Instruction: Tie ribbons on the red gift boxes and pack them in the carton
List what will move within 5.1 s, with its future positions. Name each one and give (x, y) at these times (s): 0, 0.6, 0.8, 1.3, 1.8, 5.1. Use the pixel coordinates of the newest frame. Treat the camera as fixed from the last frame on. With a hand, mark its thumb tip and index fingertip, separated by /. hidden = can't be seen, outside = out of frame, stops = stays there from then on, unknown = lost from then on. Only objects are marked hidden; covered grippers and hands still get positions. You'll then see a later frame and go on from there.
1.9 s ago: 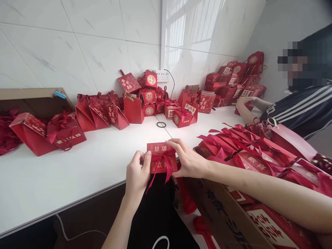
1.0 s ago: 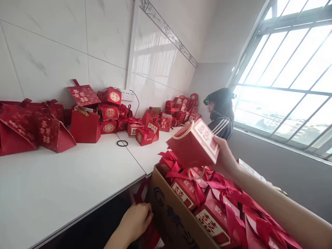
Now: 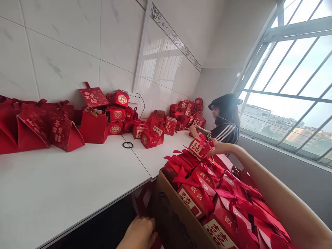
red gift box with gold medallion and ribbon: (152, 138) (149, 139) (148, 140) (165, 135) (195, 148) (195, 155)
left hand: (153, 233)/(154, 234) (149, 223)/(153, 226) (148, 226)/(150, 226) (154, 231)/(155, 231) (152, 229)/(153, 231) (158, 180)/(164, 187)
right hand: (207, 151)/(208, 139) (145, 142)/(157, 131) (147, 140)/(156, 129) (180, 132)/(168, 136) (199, 150)/(207, 137) unknown

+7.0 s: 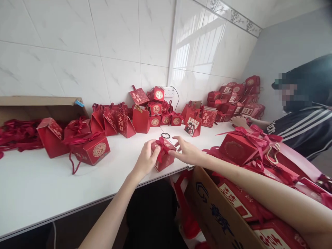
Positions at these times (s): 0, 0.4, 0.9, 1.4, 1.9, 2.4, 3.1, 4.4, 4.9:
red double-happiness gift box with ribbon: (163, 154) (166, 163) (169, 159) (170, 163) stops
left hand: (158, 147)/(156, 141) (156, 155)/(153, 153) (158, 154)/(155, 149) (170, 156)/(170, 150) (171, 154)/(171, 156) (172, 154)/(172, 157) (174, 154)/(172, 155) (165, 149)/(161, 155) (165, 149)/(158, 157)
right hand: (169, 151)/(171, 138) (166, 159)/(169, 141) (166, 162)/(164, 164) (178, 170)/(174, 172) (174, 174)/(172, 175) (173, 176)/(170, 177) (181, 157)/(190, 163) (174, 149)/(183, 156) (179, 154)/(187, 158)

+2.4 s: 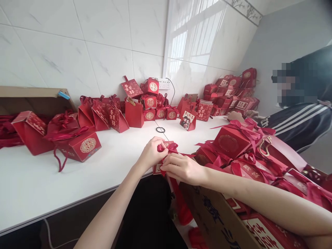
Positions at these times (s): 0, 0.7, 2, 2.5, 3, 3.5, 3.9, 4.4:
red double-happiness gift box with ribbon: (165, 158) (166, 159) (165, 158) (164, 159) (166, 158) (187, 139) (237, 132) (221, 149)
left hand: (165, 149)/(164, 152) (167, 149)/(165, 150) (158, 144)/(154, 150) (157, 145)/(150, 152) (159, 144)/(154, 151) (157, 160)/(157, 156) (175, 171)/(177, 165) (179, 186)/(181, 189)
right hand: (165, 172)/(162, 173) (174, 152)/(183, 158) (167, 144)/(176, 151) (172, 148)/(180, 153) (173, 153)/(172, 139) (194, 152)/(191, 129) (259, 120)/(237, 126) (220, 149)/(234, 133)

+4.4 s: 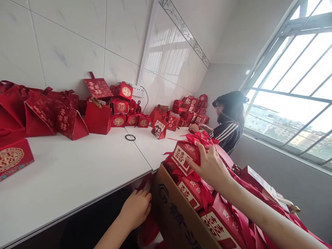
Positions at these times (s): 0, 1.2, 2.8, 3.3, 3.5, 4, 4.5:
red gift box with cartoon wedding couple: (159, 129) (156, 130) (134, 188) (138, 191) (137, 189) (143, 192) (142, 192)
left hand: (148, 201)/(150, 204) (140, 195)/(145, 194) (129, 170)/(124, 169) (135, 173)/(131, 170) (133, 170)/(131, 168) (135, 171)/(135, 168) (136, 166)/(137, 167)
right hand: (186, 157)/(196, 143) (156, 124)/(157, 125) unknown

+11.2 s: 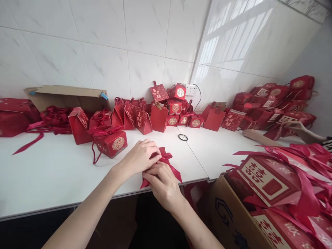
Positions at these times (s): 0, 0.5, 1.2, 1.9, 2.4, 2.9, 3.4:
left hand: (159, 154)/(158, 159) (155, 158)/(154, 162) (156, 158)/(153, 162) (159, 158)/(153, 163) (152, 155)/(148, 158) (149, 156)/(142, 165) (149, 157)/(143, 166)
right hand: (151, 175)/(142, 175) (151, 178)/(145, 183) (175, 161)/(176, 170) (174, 167)/(179, 173) (161, 150)/(173, 157) (165, 153)/(170, 162) (171, 157)/(173, 167)

